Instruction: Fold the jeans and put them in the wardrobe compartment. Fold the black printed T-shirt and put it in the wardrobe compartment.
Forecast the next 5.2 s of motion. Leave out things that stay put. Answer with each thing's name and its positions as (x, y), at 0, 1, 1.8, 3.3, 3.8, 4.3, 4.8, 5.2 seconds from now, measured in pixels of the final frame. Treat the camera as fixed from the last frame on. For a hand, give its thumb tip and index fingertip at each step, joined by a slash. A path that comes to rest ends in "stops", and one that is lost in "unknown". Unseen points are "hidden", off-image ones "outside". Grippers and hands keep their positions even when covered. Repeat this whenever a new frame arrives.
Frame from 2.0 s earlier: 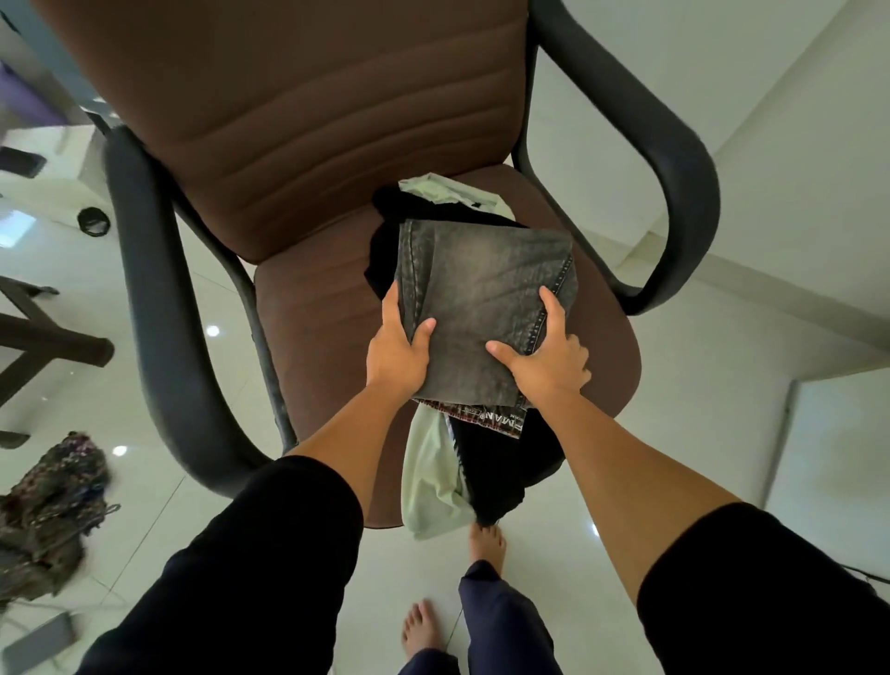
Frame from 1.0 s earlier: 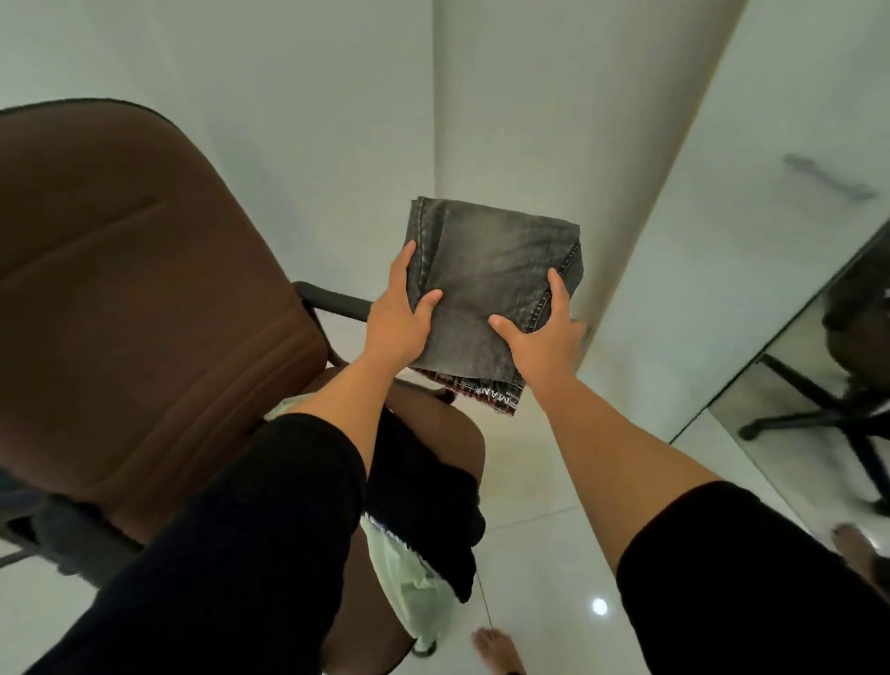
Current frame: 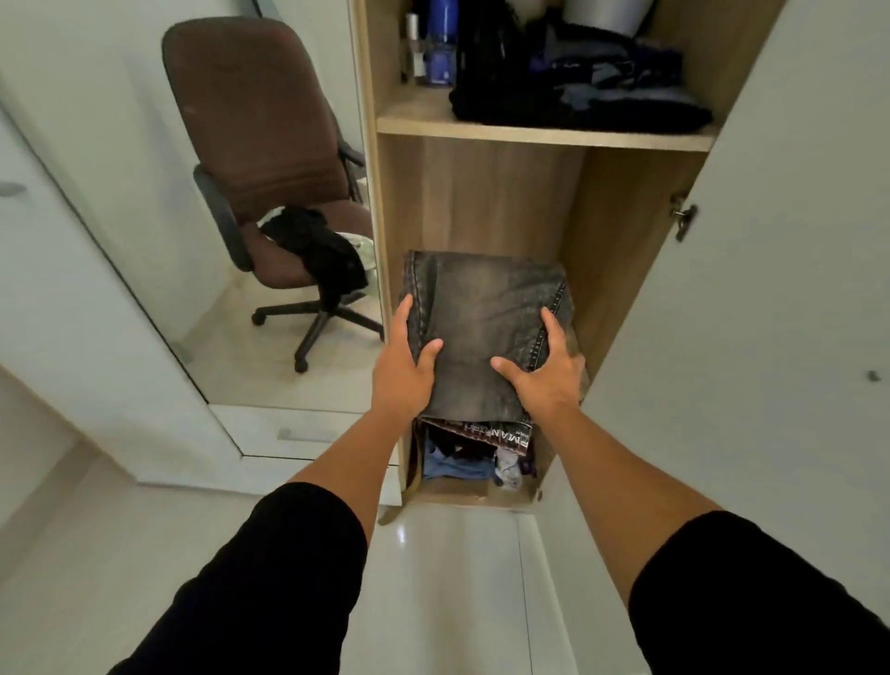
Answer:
folded grey jeans: (481, 338) (492, 339) (490, 276) (490, 274) (490, 274) hidden hidden hidden
left hand: (438, 336)/(406, 293) (487, 346)/(457, 319) (489, 281)/(468, 261) (434, 326)/(413, 312) (274, 302)/(237, 291) outside unknown
right hand: (494, 354)/(546, 304) (494, 350)/(518, 324) (493, 283)/(502, 266) (489, 334)/(508, 320) (382, 280)/(396, 264) outside outside outside

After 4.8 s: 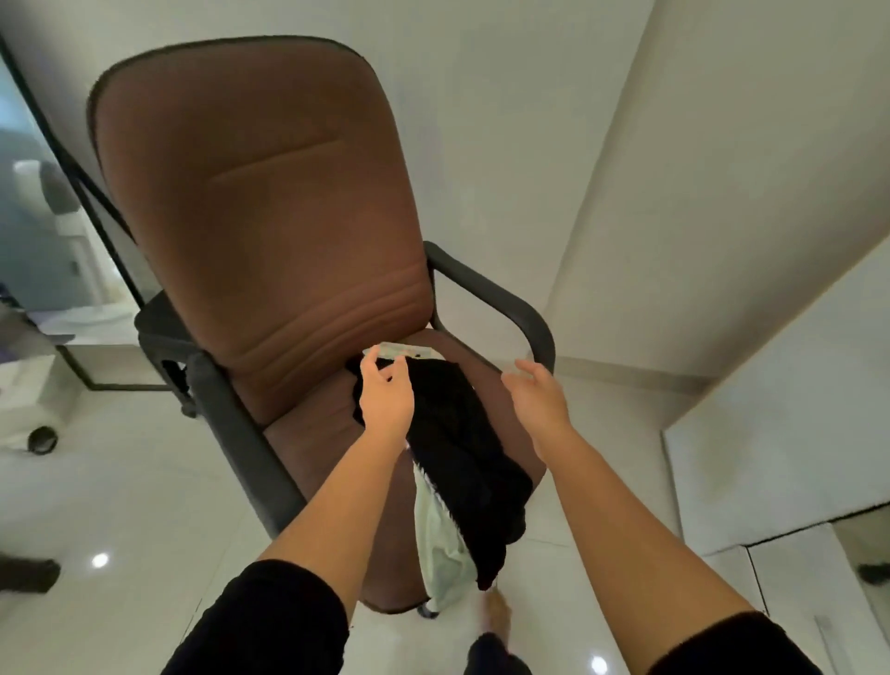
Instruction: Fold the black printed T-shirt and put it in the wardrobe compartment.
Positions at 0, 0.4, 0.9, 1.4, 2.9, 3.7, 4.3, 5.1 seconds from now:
black printed T-shirt: (459, 445) (459, 445) (434, 428) (434, 427) (534, 279) (549, 231) (536, 236) (521, 227)
left hand: (396, 356)/(374, 343) (377, 375)/(356, 375) (370, 412)/(350, 409) (366, 394)/(358, 397) (512, 154)/(505, 144) (445, 76)/(462, 75) (494, 140)/(466, 133) (383, 166)/(395, 162)
right hand: (508, 370)/(516, 357) (465, 376)/(467, 367) (437, 419)/(432, 401) (444, 406)/(447, 402) (519, 77)/(524, 73) (562, 10)/(574, 8) outside outside

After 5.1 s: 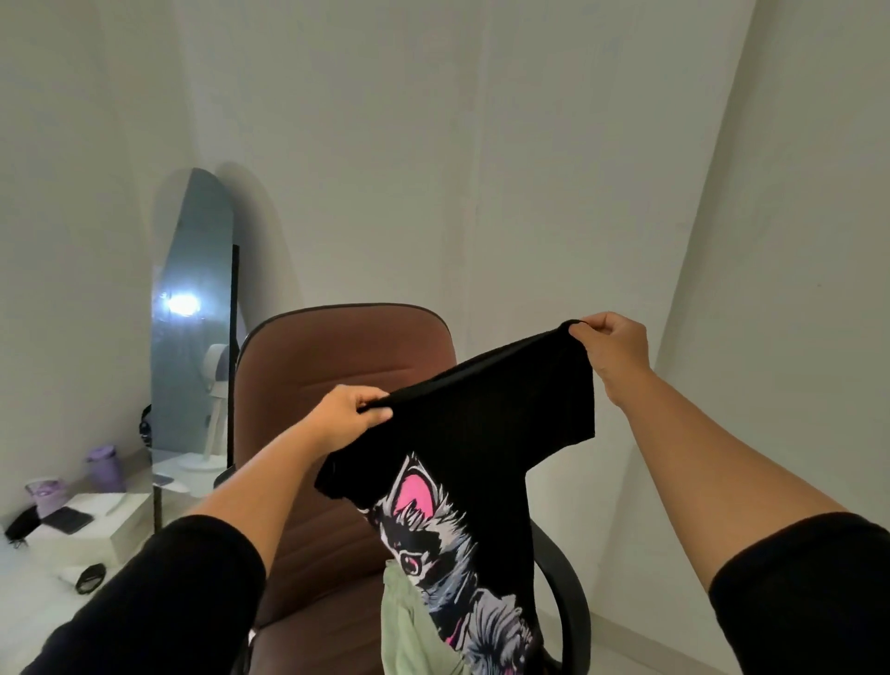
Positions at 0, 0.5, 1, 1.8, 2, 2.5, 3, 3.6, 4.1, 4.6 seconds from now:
black printed T-shirt: (466, 487) (439, 494) (423, 451) (474, 498) (476, 525) (475, 603) outside outside outside outside
left hand: (387, 413)/(396, 411) (414, 337)/(439, 331) (425, 331)/(440, 325) (384, 357)/(392, 365) (380, 366)/(395, 357) (307, 418)/(383, 425) (332, 468)/(390, 474) (368, 561)/(392, 550) outside (392, 667)/(390, 643)
right hand: (570, 326)/(572, 325) (493, 330)/(505, 321) (470, 339)/(474, 324) (512, 365)/(502, 355) (523, 382)/(512, 380) (574, 452)/(529, 451) (549, 490)/(496, 506) (463, 558)/(446, 542) outside (444, 647)/(436, 623)

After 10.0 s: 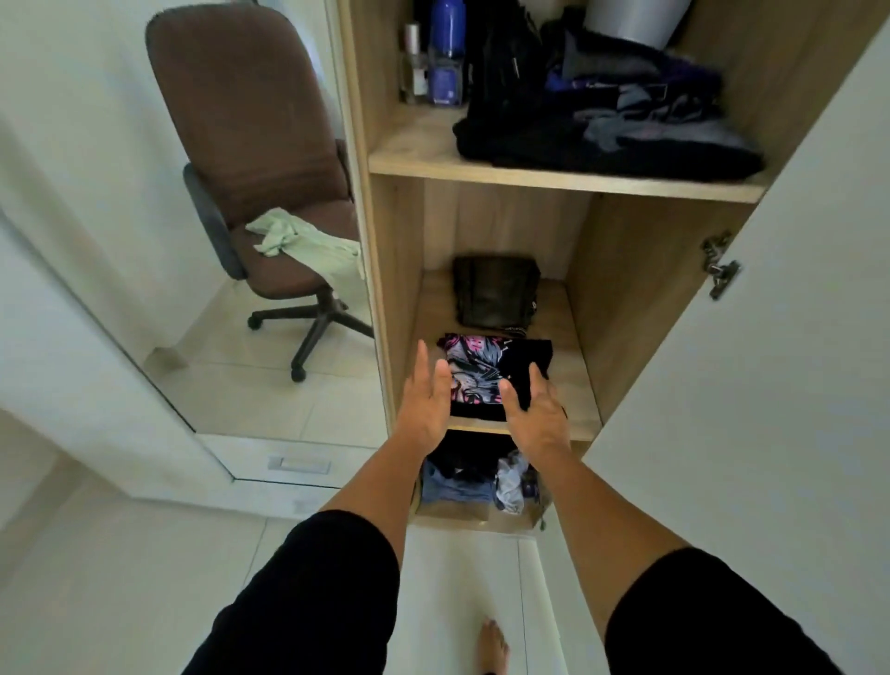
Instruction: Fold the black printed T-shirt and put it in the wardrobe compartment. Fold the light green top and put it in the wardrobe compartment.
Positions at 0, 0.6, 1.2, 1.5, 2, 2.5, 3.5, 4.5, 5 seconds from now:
left hand: (447, 359)/(424, 337) (169, 473)/(125, 458) unknown
right hand: (504, 378)/(535, 359) (287, 399)/(308, 364) outside outside outside outside unknown

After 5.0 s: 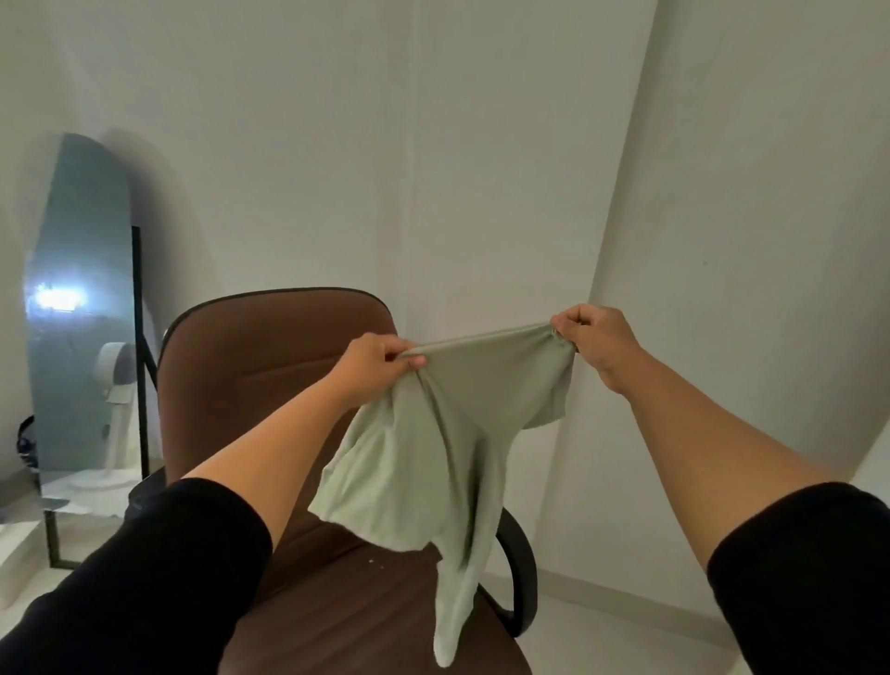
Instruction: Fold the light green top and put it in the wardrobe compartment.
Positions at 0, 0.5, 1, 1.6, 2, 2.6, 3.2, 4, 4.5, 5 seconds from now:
light green top: (438, 452) (397, 465) (458, 488) (427, 466) (430, 499) (449, 530) (390, 495) (378, 403) (396, 475) (400, 576)
left hand: (423, 358)/(425, 360) (448, 332)/(452, 292) (400, 349)/(405, 346) (409, 360)/(427, 347) (415, 388)/(448, 358) (406, 423)/(388, 440) (396, 392)/(427, 362) (307, 321)/(342, 326) (318, 319)/(352, 325) (310, 426)/(345, 427)
right hand: (551, 321)/(551, 326) (449, 359)/(458, 366) (506, 374)/(502, 383) (465, 384)/(455, 378) (467, 353)/(476, 368) (480, 381)/(503, 381) (535, 383)/(500, 390) (418, 356)/(408, 354) (414, 378)/(464, 378) (422, 448)/(438, 446)

